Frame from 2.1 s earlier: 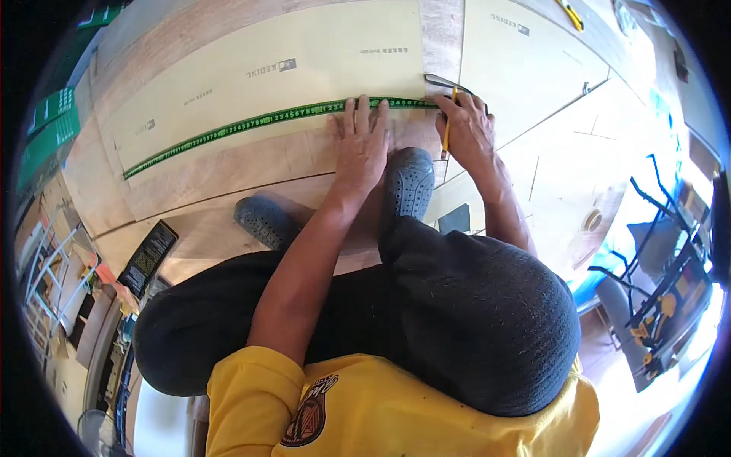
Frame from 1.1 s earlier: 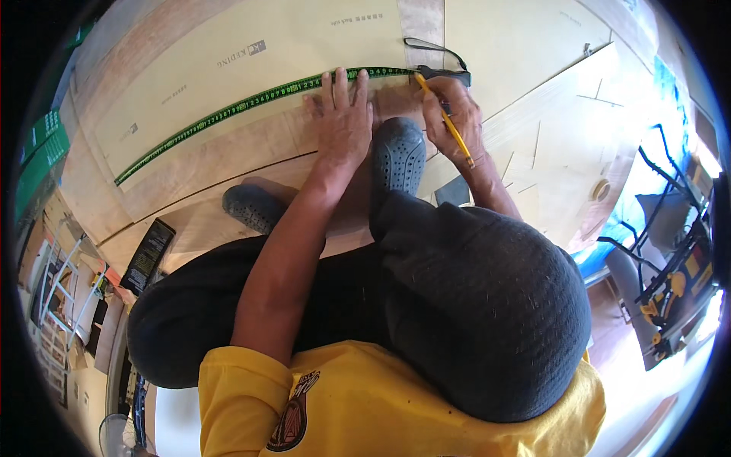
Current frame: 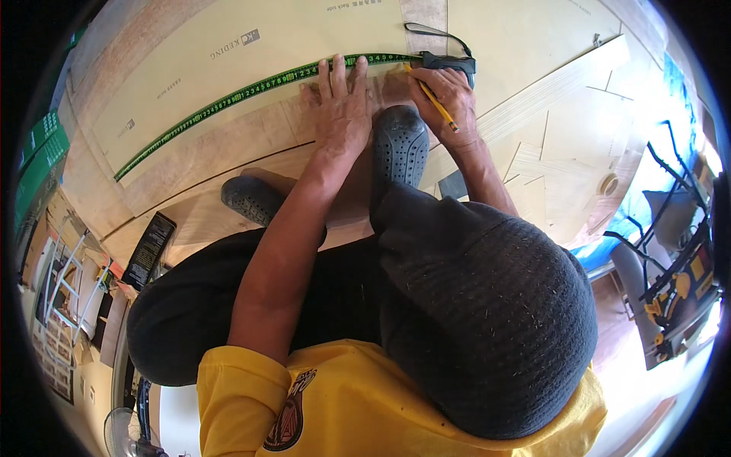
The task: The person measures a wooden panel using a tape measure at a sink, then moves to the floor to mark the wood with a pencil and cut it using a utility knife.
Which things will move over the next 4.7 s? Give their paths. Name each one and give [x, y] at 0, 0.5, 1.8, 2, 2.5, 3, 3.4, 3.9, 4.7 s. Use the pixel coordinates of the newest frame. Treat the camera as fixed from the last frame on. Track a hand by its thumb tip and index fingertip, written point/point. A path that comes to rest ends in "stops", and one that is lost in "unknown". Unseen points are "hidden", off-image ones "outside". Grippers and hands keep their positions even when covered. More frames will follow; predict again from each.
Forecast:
tape measure with black case and green blade: [448, 64] [448, 64] [448, 64] [448, 64] [448, 64] [448, 64] [447, 68] [422, 52] outside
yellow pencil: [432, 98] [430, 98] [430, 97] [430, 96] [453, 98] [458, 115] [442, 82] [439, 76] outside
left hand: [367, 94]/[361, 61] [369, 94]/[361, 61] [369, 95]/[362, 61] [369, 95]/[361, 61] [369, 94]/[361, 61] [369, 94]/[361, 61] [367, 94]/[361, 61] [376, 93]/[363, 60] [312, 35]/[282, 8]
right hand: [412, 81]/[413, 74] [411, 81]/[411, 73] [411, 80]/[412, 74] [410, 80]/[412, 74] [432, 80]/[434, 70] [439, 103]/[449, 80] [419, 84]/[435, 50] [431, 78]/[418, 47] outside

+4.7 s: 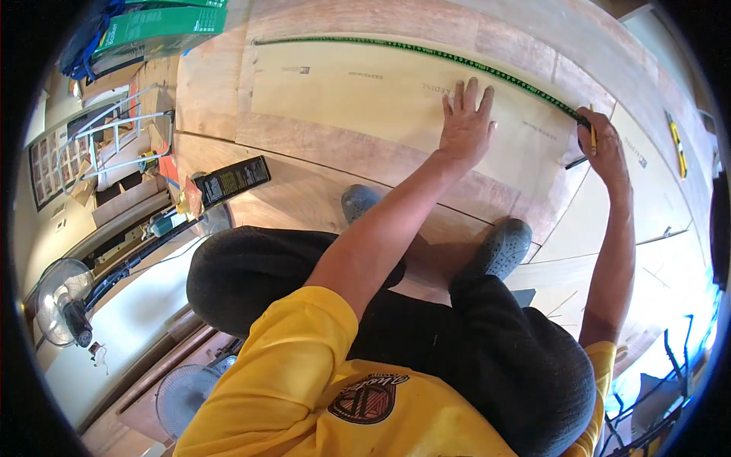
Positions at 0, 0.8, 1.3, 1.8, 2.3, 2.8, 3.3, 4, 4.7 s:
tape measure with black case and green blade: [591, 123] [596, 117] [600, 124] [602, 126] [602, 123] [598, 125] [601, 126] [600, 128] [626, 146]
yellow pencil: [593, 138] [594, 126] [591, 122] [590, 119] [586, 115] [585, 130] [582, 131] [587, 142] [602, 164]
left hand: [495, 126]/[490, 91] [511, 125]/[505, 86] [509, 117]/[538, 88] [535, 127]/[552, 98] [535, 130]/[549, 93] stops
right hand: [583, 127]/[582, 110] [585, 117]/[584, 101] [582, 118]/[583, 102] [586, 118]/[585, 111] [588, 112]/[581, 103] [584, 121]/[583, 108] [581, 121]/[585, 106] [579, 126]/[598, 105] [602, 150]/[610, 136]

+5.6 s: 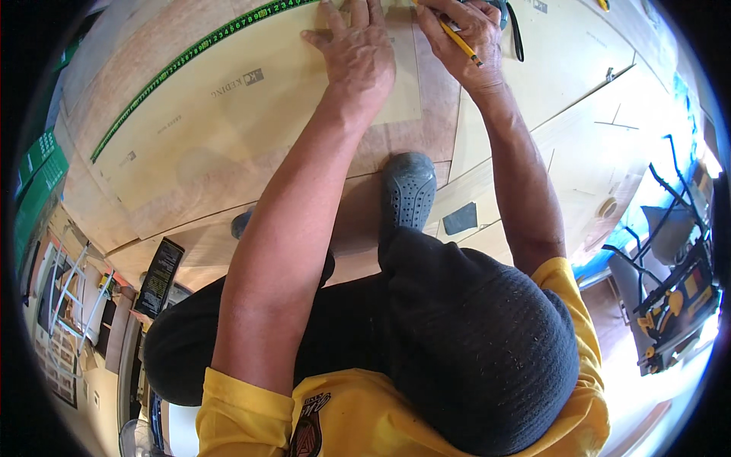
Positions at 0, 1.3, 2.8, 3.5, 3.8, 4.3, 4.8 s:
tape measure with black case and green blade: [489, 10] [489, 10] [470, 0] [450, 142] [483, 175] [478, 164] hidden
yellow pencil: [455, 37] [450, 31] outside [457, 160] [491, 189] [492, 182] hidden
left hand: [375, 37]/outside [372, 34]/outside [365, 43]/outside [156, 133]/[187, 103] [281, 76]/[280, 62] [362, 96]/[328, 69] [270, 59]/[241, 39]
right hand: [421, 11]/[425, 4] [418, 12]/[422, 3] [436, 5]/outside [439, 157]/[453, 110] [469, 184]/[496, 153] [464, 173]/[489, 152] [562, 163]/[575, 156]

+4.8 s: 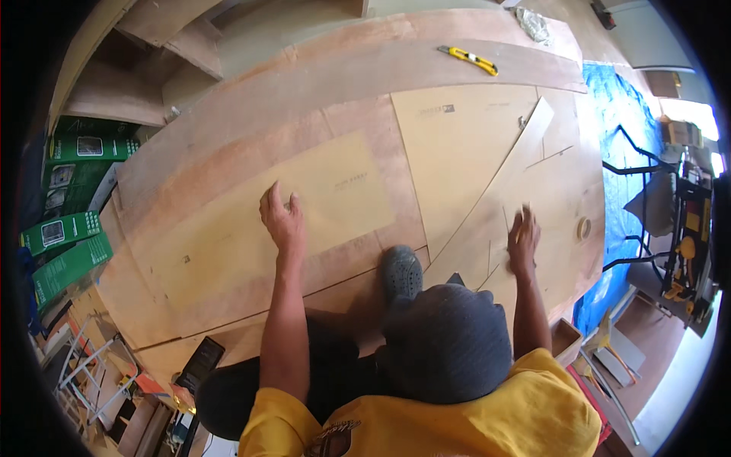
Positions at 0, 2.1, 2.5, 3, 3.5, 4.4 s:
yellow pencil: hidden [396, 229] [316, 262] [243, 292] [250, 292] [250, 292]
left hand: [293, 196]/[273, 181] [257, 300]/[242, 286] [276, 412]/[255, 402] [288, 414]/[286, 407] [283, 421]/[283, 416] outside
right hand: [514, 213]/[522, 202] [389, 212]/[386, 186] [364, 231]/[355, 222] [272, 257]/[259, 269] [310, 251]/[305, 232] [263, 352]/[259, 344]

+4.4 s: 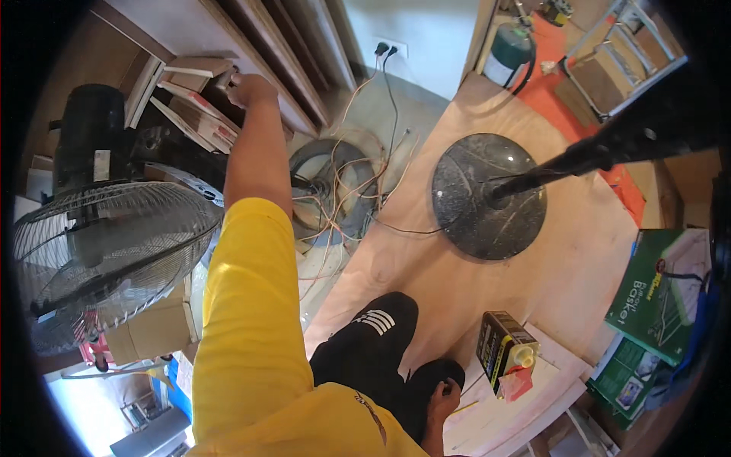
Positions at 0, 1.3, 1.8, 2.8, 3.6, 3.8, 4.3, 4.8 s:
short straight wooden board: [226, 82] [171, 92] [269, 124] outside outside outside outside [430, 452]
left hand: [239, 71]/[242, 82] [180, 62]/[168, 76] [272, 132]/[267, 143] [376, 448]/[385, 444] outside outside/[472, 452] outside [434, 452]/[451, 455]
right hand: [441, 384]/[448, 381] [451, 393]/[456, 391] [453, 398]/[457, 395] outside outside [395, 455]/outside [411, 445]/[404, 456] [410, 438]/[400, 451]

